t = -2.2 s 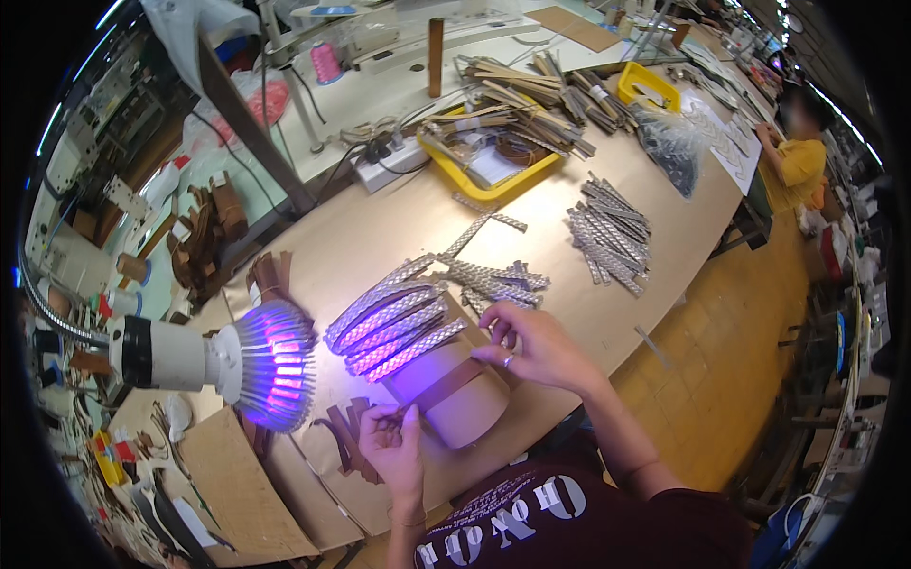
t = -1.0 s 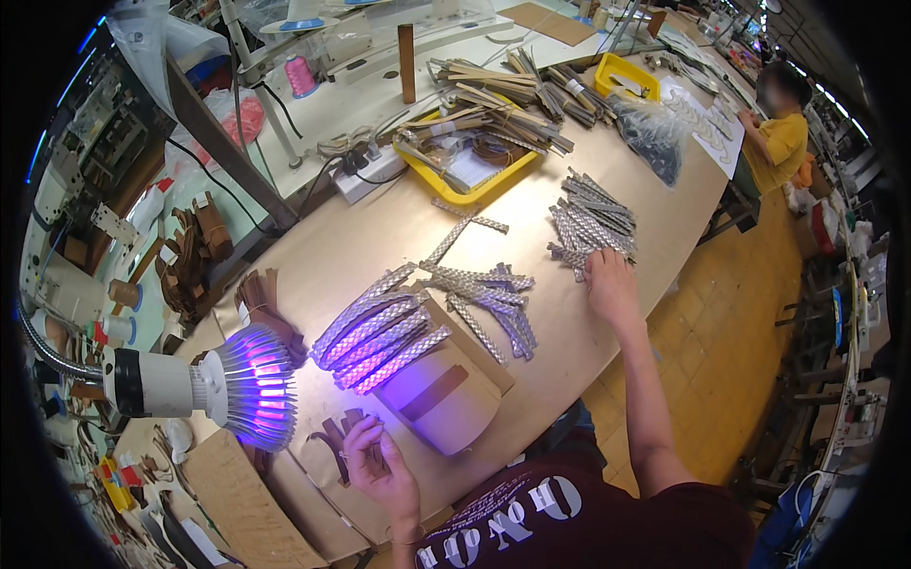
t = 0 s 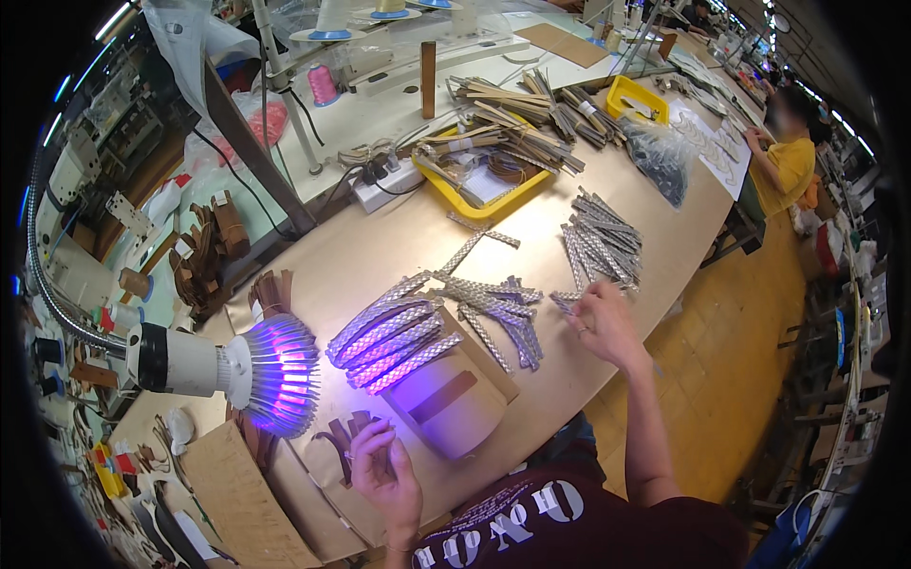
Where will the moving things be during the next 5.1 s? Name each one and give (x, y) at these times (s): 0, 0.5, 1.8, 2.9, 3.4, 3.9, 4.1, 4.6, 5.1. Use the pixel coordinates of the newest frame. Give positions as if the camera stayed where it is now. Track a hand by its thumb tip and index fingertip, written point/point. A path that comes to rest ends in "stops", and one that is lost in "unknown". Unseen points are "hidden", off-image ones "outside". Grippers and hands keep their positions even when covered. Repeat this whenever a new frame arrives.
metallic braided strip: (578, 273) (587, 311) (417, 391) (477, 388) (457, 384) (445, 407) stops
left hand: (395, 442)/(390, 432) (405, 443)/(402, 435) (381, 404)/(381, 394) (440, 429)/(437, 417) (446, 414)/(423, 403) (426, 421)/(406, 402) (422, 421)/(400, 402) (420, 424)/(397, 400) (410, 423)/(396, 399)
right hand: (573, 318)/(582, 316) (579, 296)/(563, 292) (427, 407)/(398, 368) (516, 349)/(528, 282) (478, 366)/(481, 360) (444, 413)/(453, 402) (439, 410)/(449, 402) stops

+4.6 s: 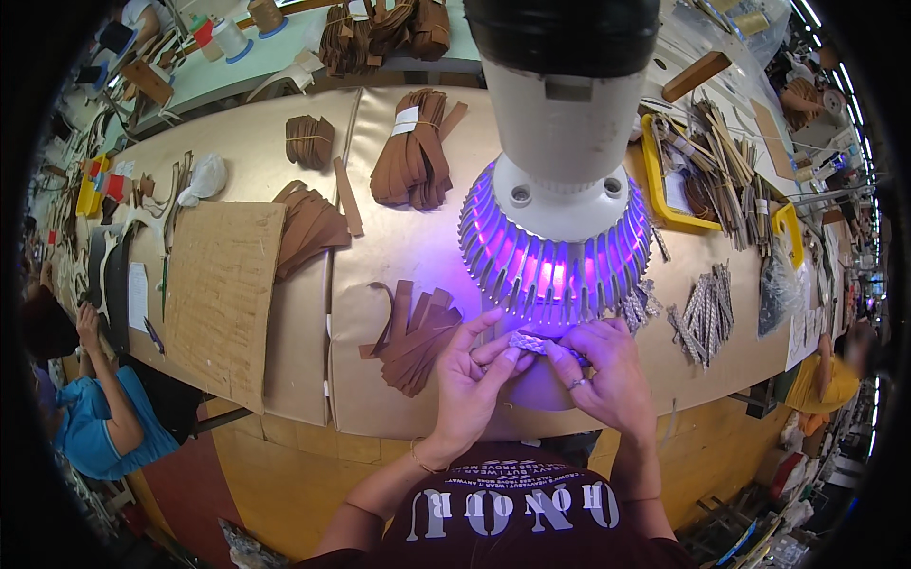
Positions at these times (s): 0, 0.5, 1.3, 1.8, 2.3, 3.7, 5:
left hand: (511, 350)/(498, 309) (500, 342)/(496, 307) (487, 345)/(480, 318) (522, 371)/(525, 344) (520, 369)/(525, 341) (513, 379)/(523, 350) (537, 399)/(541, 361)
right hand: (551, 353)/(559, 351) (546, 347)/(555, 347) (540, 344)/(553, 343) (538, 340)/(551, 346) (535, 334)/(554, 344) (571, 340)/(581, 352) (578, 351)/(583, 356)

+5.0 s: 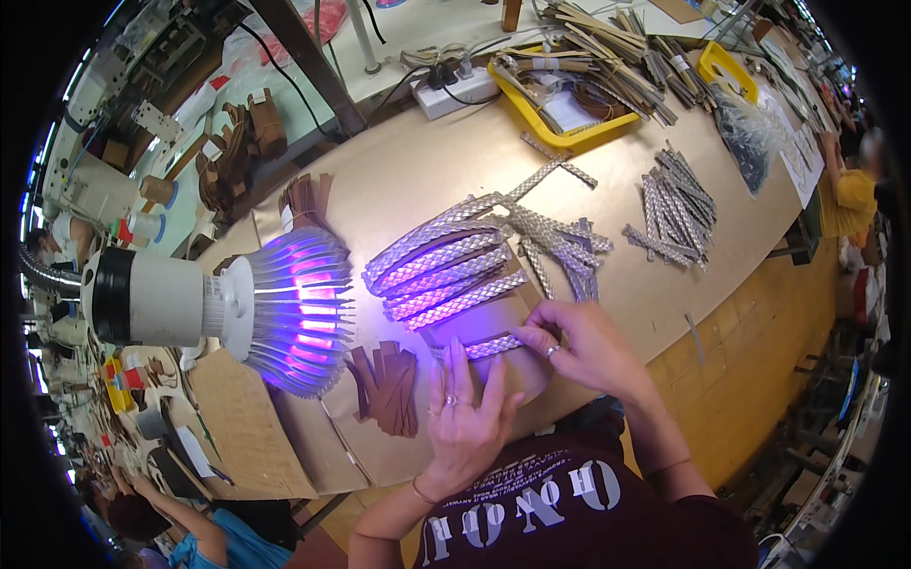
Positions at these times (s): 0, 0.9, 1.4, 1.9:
metallic braided strip: (481, 349) (483, 347) (476, 293) (469, 294)
left hand: (514, 392)/(495, 357) (510, 389)/(496, 355) (532, 370)/(490, 321) (403, 367)/(389, 356)
right hand: (519, 335)/(536, 333) (516, 334)/(535, 331) (519, 263)/(537, 264) (532, 317)/(555, 320)

